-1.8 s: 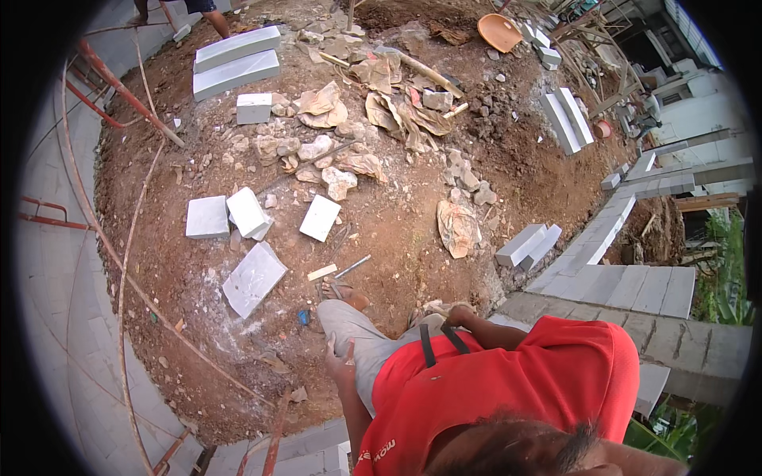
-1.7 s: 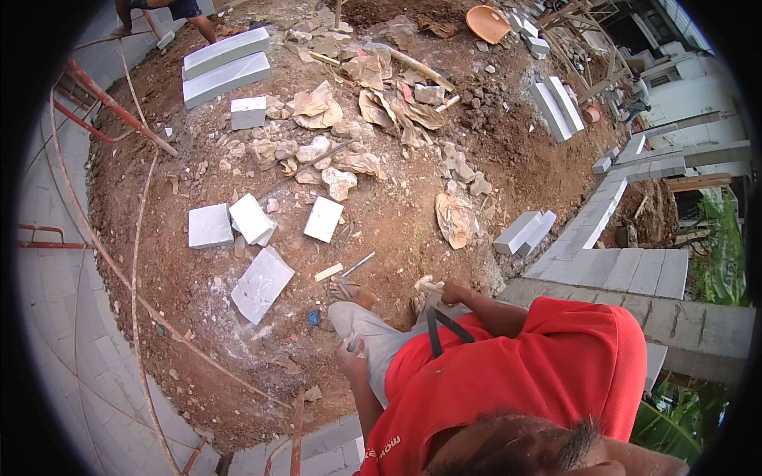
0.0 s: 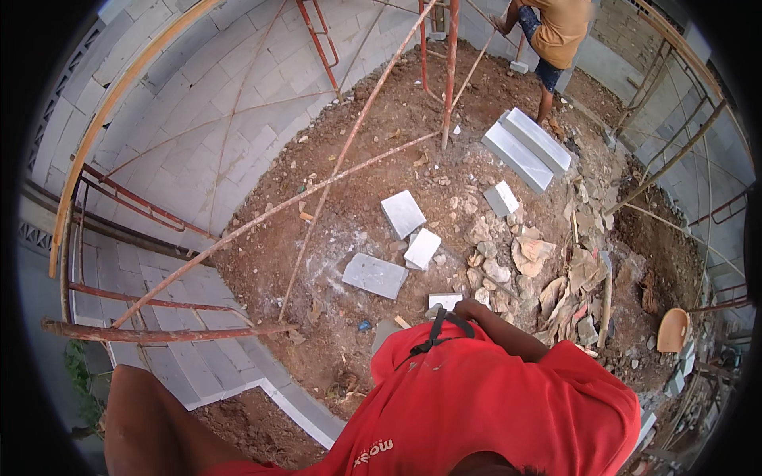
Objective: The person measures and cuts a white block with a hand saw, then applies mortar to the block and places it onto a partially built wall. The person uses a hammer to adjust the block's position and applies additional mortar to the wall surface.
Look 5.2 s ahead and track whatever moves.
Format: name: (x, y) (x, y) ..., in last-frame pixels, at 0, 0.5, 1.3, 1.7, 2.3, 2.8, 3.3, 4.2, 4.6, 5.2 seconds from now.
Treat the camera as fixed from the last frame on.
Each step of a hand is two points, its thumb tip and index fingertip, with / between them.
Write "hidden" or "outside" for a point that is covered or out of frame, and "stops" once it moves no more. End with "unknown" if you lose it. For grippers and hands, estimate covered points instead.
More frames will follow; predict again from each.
claw hammer with yellow and black handle: (436, 311) (473, 300) (477, 146) (440, 36) (411, 26) (415, 28) (415, 33) (419, 23) (411, 26) (410, 26)
hand saw with teal handle: hidden hidden hidden hidden outside outside outside outside outside (382, 253)
right hand: (451, 324)/(457, 320) (476, 313)/(482, 316) (474, 164)/(478, 170) (421, 34)/(425, 37) (405, 26)/(410, 27) (411, 29)/(412, 27) (411, 34)/(412, 31) (412, 24)/(415, 26) (407, 30)/(411, 29) (404, 31)/(406, 28)

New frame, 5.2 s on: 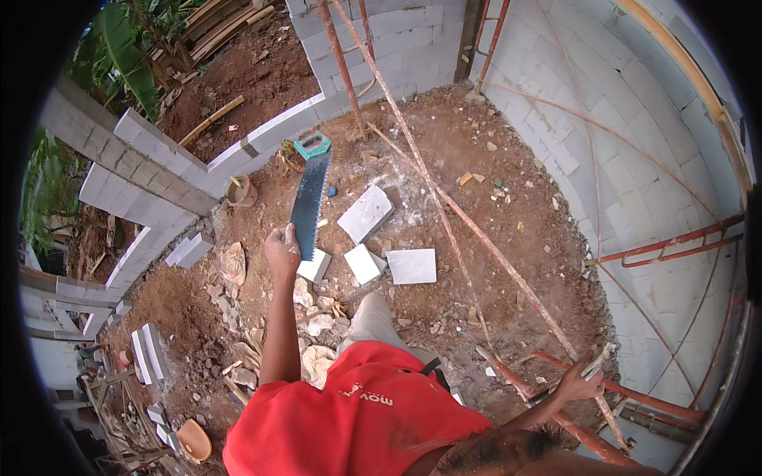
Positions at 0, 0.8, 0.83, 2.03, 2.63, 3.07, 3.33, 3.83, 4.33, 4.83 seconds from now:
claw hammer with yellow and black handle: (595, 363) (453, 253) (453, 251) (453, 289) (444, 285) (428, 267) (418, 239) (408, 217) (403, 232) (403, 232)
hand saw with teal handle: (310, 196) (342, 281) (334, 280) (437, 280) (424, 271) (420, 263) (417, 240) (423, 205) (411, 215) (411, 215)
left hand: (291, 225)/(293, 236) (334, 266)/(330, 265) (329, 266)/(326, 265) (390, 330)/(383, 329) (396, 340)/(394, 341) (366, 324)/(365, 325) (366, 299)/(370, 296) (376, 263)/(378, 260) (378, 253)/(382, 250) (368, 228)/(366, 220)
right hand: (590, 350)/(596, 356) (458, 259)/(462, 254) (459, 259)/(462, 256) (443, 305)/(458, 296) (434, 301)/(445, 296) (422, 281)/(438, 277) (419, 254)/(432, 248) (415, 231)/(423, 222) (419, 227)/(421, 223) (353, 272)/(372, 256)

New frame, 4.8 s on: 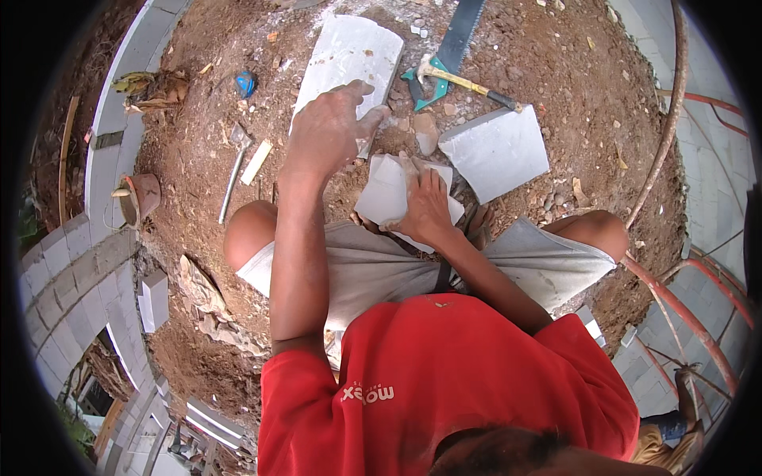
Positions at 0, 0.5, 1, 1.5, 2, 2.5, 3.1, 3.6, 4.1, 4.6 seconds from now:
small white block: (402, 199) (400, 195) (556, 114) (563, 110) stops
large white block with a broken edge: (497, 152) (497, 152) (497, 152) (483, 149) (511, 166) (435, 112) (286, 110) (315, 95) (345, 92) (343, 94)
blue tape measure: (245, 83) (245, 83) (245, 83) (245, 83) (245, 83) (245, 83) (245, 83) (256, 79) (249, 71) (298, 145)
left hand: (386, 112)/(365, 92) (376, 122)/(356, 104) (396, 114)/(376, 102) (445, 125)/(427, 134) (486, 161)/(463, 160) (418, 164)/(428, 165) (280, 107)/(286, 101) (264, 82)/(246, 71) (251, 64)/(241, 62) (297, 156)/(297, 132)
right hand: (386, 223)/(410, 167) (379, 229)/(383, 159) (535, 108)/(591, 87) (534, 131)/(531, 141) (559, 156)/(544, 148) (446, 32)/(449, 29) (482, 72)/(487, 64) (378, 75)/(423, 34) (374, 76)/(426, 40) (319, 141)/(316, 142)

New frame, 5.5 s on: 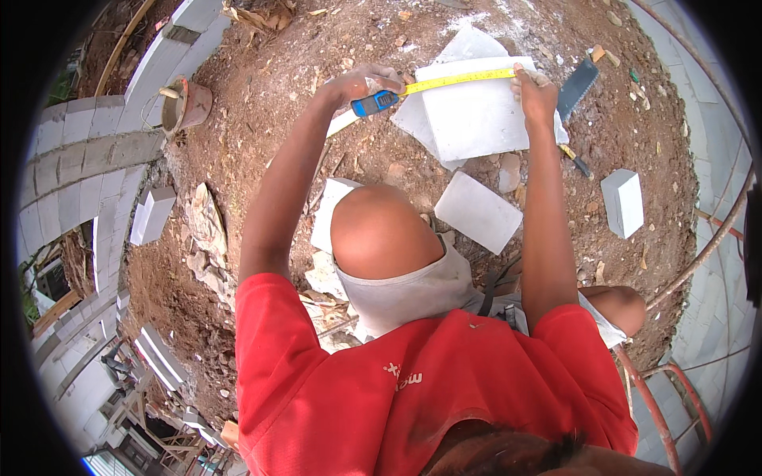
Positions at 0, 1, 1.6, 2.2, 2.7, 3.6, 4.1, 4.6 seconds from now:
hand saw with teal handle: (573, 92) (573, 92) (573, 92) (573, 92) (573, 92) (571, 105) (560, 134) (611, 156)
blue tape measure: (374, 104) (380, 92) (381, 90) (379, 88) (390, 113) (395, 176) (398, 214) (398, 214)
left hand: (403, 87)/(398, 91) (412, 77)/(405, 85) (406, 78)/(405, 82) (408, 75)/(406, 79) (412, 103)/(409, 105) (406, 170)/(389, 146) (383, 161)/(367, 143) (498, 89)/(483, 75)
right hand: (514, 65)/(515, 73) (499, 69)/(501, 56) (508, 67)/(506, 59) (506, 61)/(506, 53) (508, 83)/(511, 77) (525, 136)/(524, 143) (554, 180)/(542, 177) (559, 232)/(547, 232)

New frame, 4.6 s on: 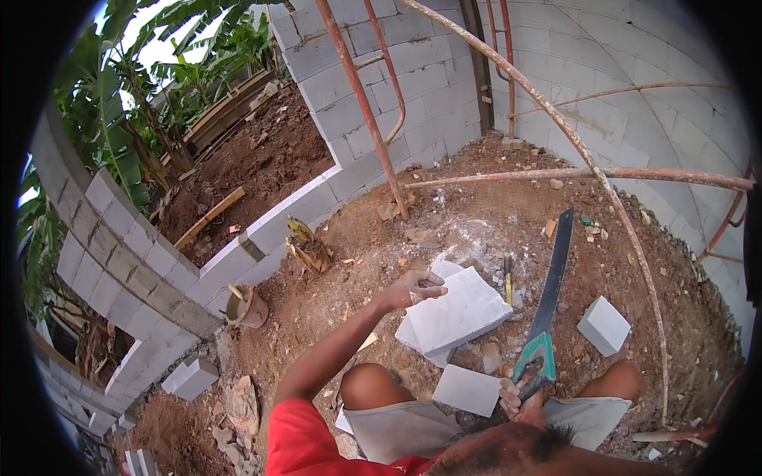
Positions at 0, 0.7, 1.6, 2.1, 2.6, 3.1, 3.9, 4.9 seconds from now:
hand saw with teal handle: (549, 297) (473, 278) (480, 271) (488, 277) (481, 285) (486, 296) (473, 291) (472, 285)
large white block with a broken edge: (458, 311) (461, 309) (455, 307) (455, 301) (443, 289) (442, 287) (450, 291) (447, 291)
left hand: (445, 292)/(441, 288) (459, 291)/(461, 294) (462, 297)/(440, 297) (467, 345)/(450, 302) (460, 323)/(435, 288) (453, 325)/(434, 287) (445, 262)/(429, 263) (445, 257)/(430, 261)
right hand: (526, 372)/(513, 375) (484, 377)/(463, 378) (513, 334)/(514, 342) (512, 330)/(513, 344) (505, 340)/(507, 351) (507, 344)/(510, 343) (492, 330)/(505, 322) (492, 322)/(504, 330)

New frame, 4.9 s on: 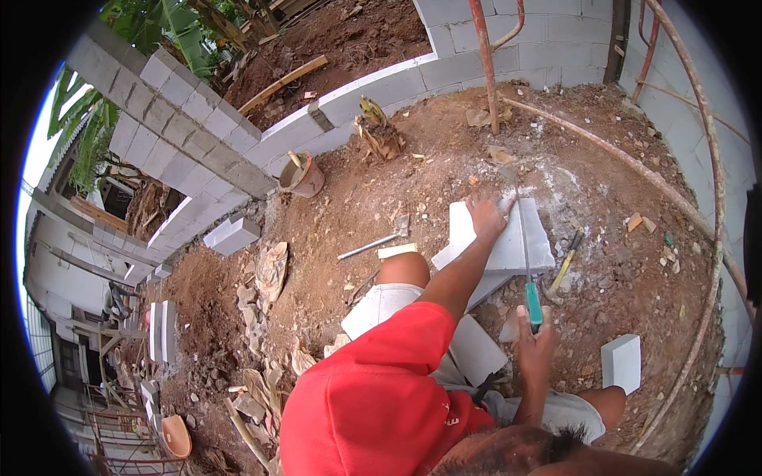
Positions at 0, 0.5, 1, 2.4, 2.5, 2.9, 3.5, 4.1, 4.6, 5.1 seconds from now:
hand saw with teal handle: (526, 250) (529, 256) (527, 250) (516, 228) (517, 228) (518, 229) (521, 231) (524, 270) (522, 285) (524, 297)
right hand: (522, 309)/(531, 320) (527, 310)/(534, 319) (525, 308)/(533, 313) (522, 290)/(530, 298) (522, 286)/(530, 295) (525, 283)/(530, 287) (519, 286)/(527, 293) (518, 330)/(522, 334) (514, 350)/(520, 356) (513, 361)/(518, 368)

